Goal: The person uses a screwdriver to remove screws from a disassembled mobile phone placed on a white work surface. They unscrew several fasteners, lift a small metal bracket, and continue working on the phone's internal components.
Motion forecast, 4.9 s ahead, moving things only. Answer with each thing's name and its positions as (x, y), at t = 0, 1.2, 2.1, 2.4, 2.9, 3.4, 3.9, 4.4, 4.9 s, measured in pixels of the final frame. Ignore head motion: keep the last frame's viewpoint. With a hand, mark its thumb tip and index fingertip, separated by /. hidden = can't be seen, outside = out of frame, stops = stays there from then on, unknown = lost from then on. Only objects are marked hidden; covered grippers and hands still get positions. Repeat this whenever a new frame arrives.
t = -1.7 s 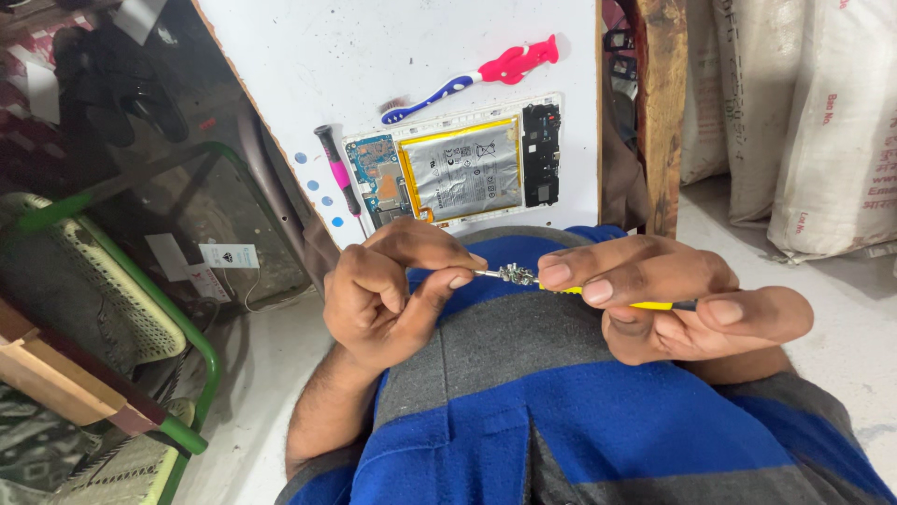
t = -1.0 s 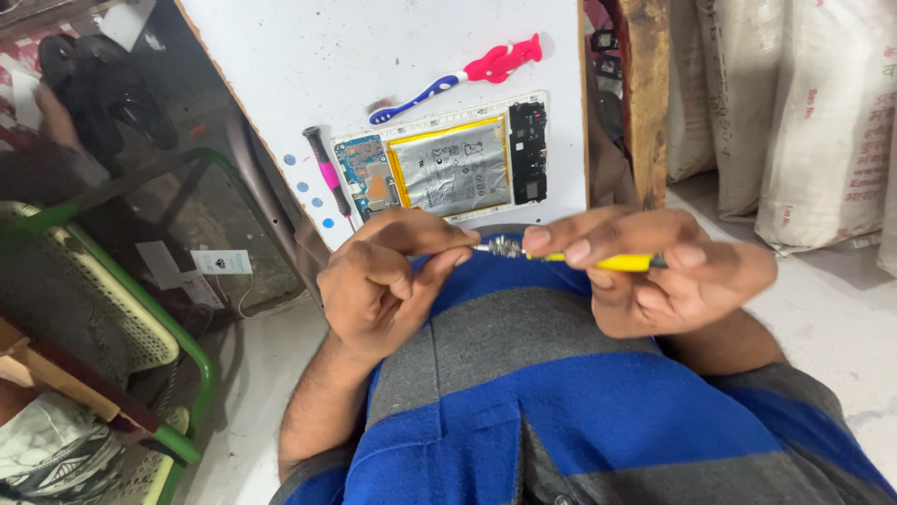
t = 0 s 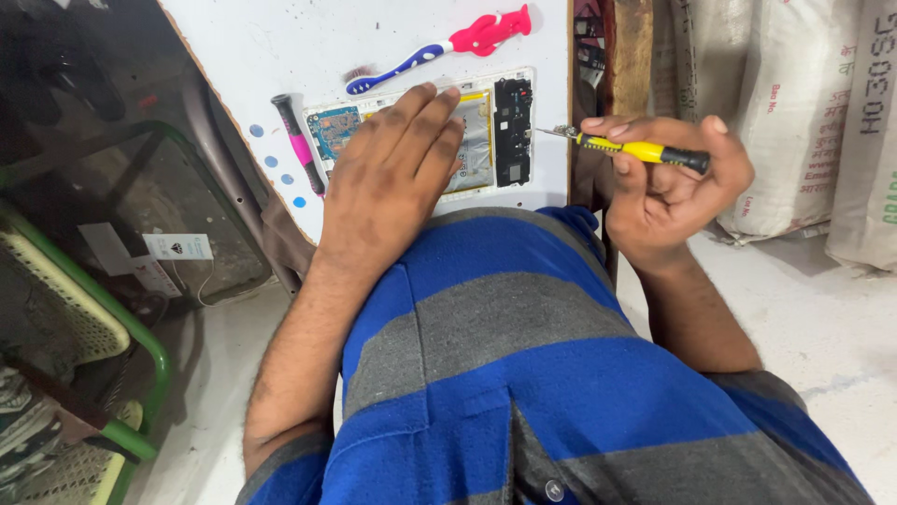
yellow and black screwdriver: (622, 147) (583, 147) (568, 142) (556, 138) (557, 150) (567, 147) (557, 154) (567, 148) (571, 146)
left hand: (456, 163)/(453, 120) (450, 161)/(445, 114) (446, 166)/(442, 117) (444, 166)/(438, 118) (441, 164)/(438, 123) (443, 165)/(438, 122) (443, 164)/(438, 122) (444, 166)/(441, 121) (436, 155)/(435, 126)
right hand: (626, 153)/(710, 123) (575, 151)/(614, 130) (537, 134)/(581, 121) (546, 148)/(565, 138) (526, 140)/(567, 137) (532, 148)/(590, 126) (539, 151)/(567, 151) (540, 140)/(579, 123) (531, 137)/(601, 125)

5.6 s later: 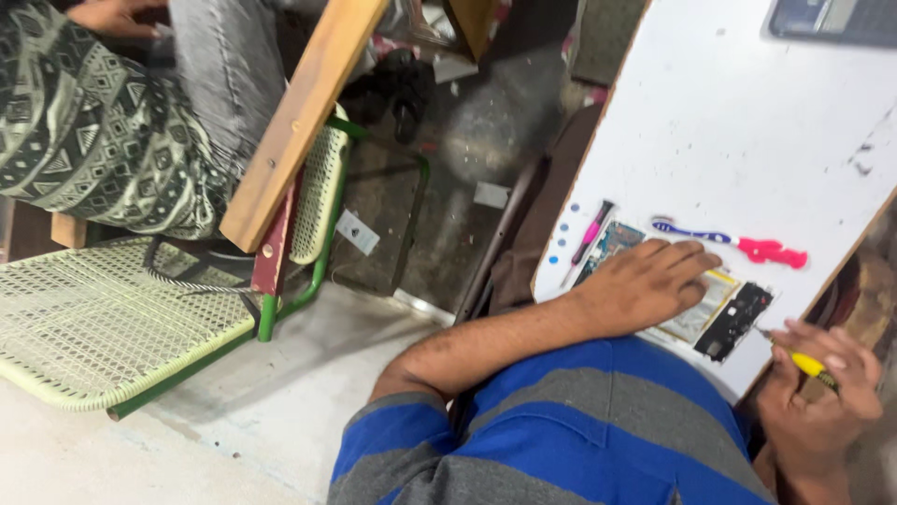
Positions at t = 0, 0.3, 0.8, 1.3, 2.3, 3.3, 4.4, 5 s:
yellow and black screwdriver: (802, 361) (798, 362) (784, 349) (796, 347) (796, 334) (780, 323) stops
left hand: (679, 301)/(687, 287) (678, 306)/(690, 292) (677, 287)/(688, 269) (688, 272)/(699, 259) (696, 266)/(696, 257) stops
right hand: (784, 347)/(829, 368) (766, 345)/(835, 367) (761, 323)/(793, 334) (788, 329)/(797, 344) (801, 343)/(814, 334) (802, 363)/(811, 337) (804, 352)/(802, 328) (777, 336)/(794, 335)

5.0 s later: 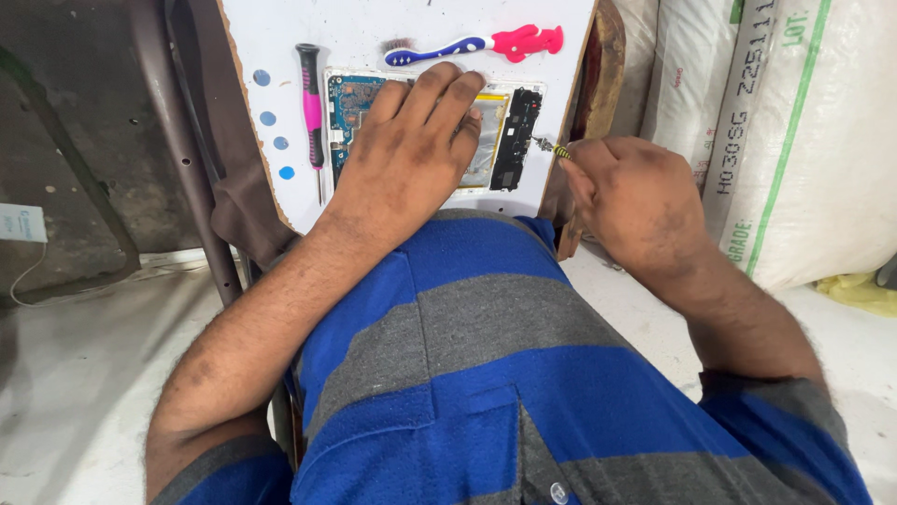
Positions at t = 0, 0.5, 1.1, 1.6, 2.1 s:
yellow and black screwdriver: (566, 154) (580, 160) (623, 206) (646, 249) (722, 247)
left hand: (464, 130)/(459, 121) (469, 129)/(461, 125) (499, 179)/(515, 107) (574, 249)/(576, 226) (601, 265)/(608, 251)
right hand: (565, 174)/(577, 164) (566, 161)/(580, 164) (597, 206)/(610, 178) (617, 258)/(652, 233) (708, 261)/(795, 208)

